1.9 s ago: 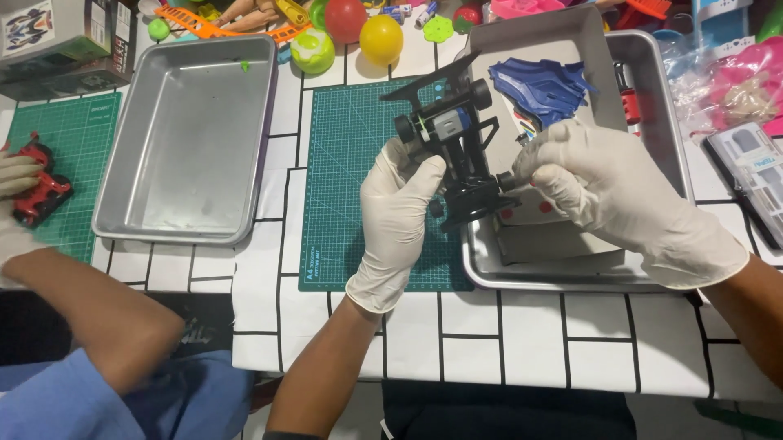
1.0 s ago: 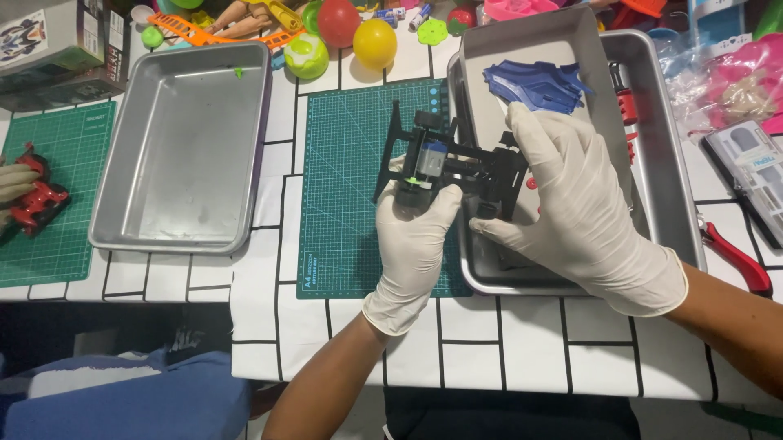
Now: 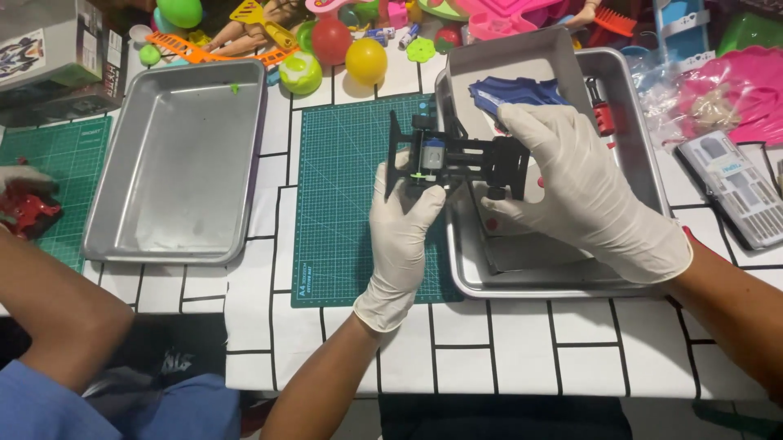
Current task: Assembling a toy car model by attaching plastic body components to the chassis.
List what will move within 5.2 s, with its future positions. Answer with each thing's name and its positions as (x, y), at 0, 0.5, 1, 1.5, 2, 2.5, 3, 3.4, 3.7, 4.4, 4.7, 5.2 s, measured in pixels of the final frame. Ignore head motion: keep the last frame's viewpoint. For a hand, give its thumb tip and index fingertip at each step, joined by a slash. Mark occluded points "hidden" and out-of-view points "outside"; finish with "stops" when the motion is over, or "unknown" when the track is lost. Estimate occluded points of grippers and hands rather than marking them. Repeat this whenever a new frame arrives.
black toy car chassis: (458, 160) (465, 174) (468, 175) (465, 165) (487, 153) (501, 211) (482, 201) (470, 201) (469, 208) (468, 214) (469, 211) (487, 203)
left hand: (440, 191)/(393, 156) (418, 172)/(424, 147) (420, 173)/(427, 146) (417, 173)/(420, 143) (451, 196)/(442, 155) (491, 219)/(475, 152) (469, 202)/(441, 145) (457, 194)/(429, 151) (465, 201)/(441, 165) (470, 199)/(444, 166) (466, 202)/(445, 165) (483, 216)/(492, 174)
right hand: (492, 196)/(499, 109) (503, 218)/(501, 107) (493, 221)/(504, 126) (503, 209)/(510, 98) (554, 132)/(543, 70) (539, 155)/(513, 127) (531, 165)/(507, 121) (523, 178)/(514, 114) (511, 191)/(495, 141) (507, 189)/(495, 153) (511, 189)/(497, 148) (530, 165)/(517, 138)

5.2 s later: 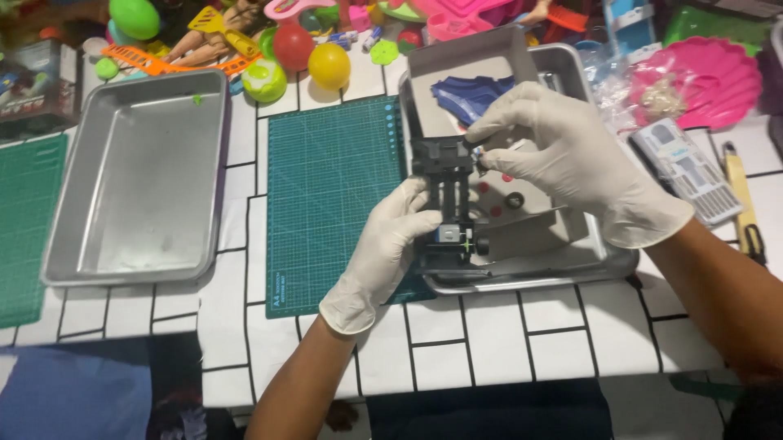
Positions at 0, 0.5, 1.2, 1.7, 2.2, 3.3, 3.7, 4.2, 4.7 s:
black toy car chassis: (447, 202) (468, 201) (469, 196) (473, 196) (477, 203) (479, 195) (445, 174) (456, 176) (453, 174)
small blue battery: hidden hidden hidden hidden hidden (709, 132) (471, 188) (478, 169) (467, 181)
left hand: (442, 215)/(451, 173) (485, 239)/(474, 181) (483, 238)/(464, 181) (489, 237)/(464, 180) (486, 240)/(470, 184) (489, 235)/(463, 179) (469, 209)/(442, 160) (469, 215)/(440, 163) (465, 217)/(428, 162)
right hand: (485, 162)/(470, 137) (582, 156)/(579, 81) outside outside outside (707, 146)/(712, 111) (474, 196)/(461, 172) (478, 160)/(484, 139) (466, 179)/(471, 152)

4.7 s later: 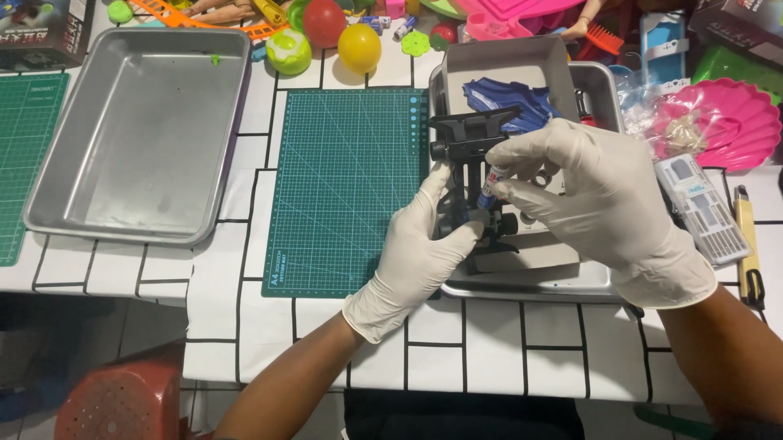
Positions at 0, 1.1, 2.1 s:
small blue battery: (491, 186) (467, 169) (463, 166)
right hand: (489, 184)/(501, 156) (479, 179)/(478, 174) (486, 196)/(461, 179)

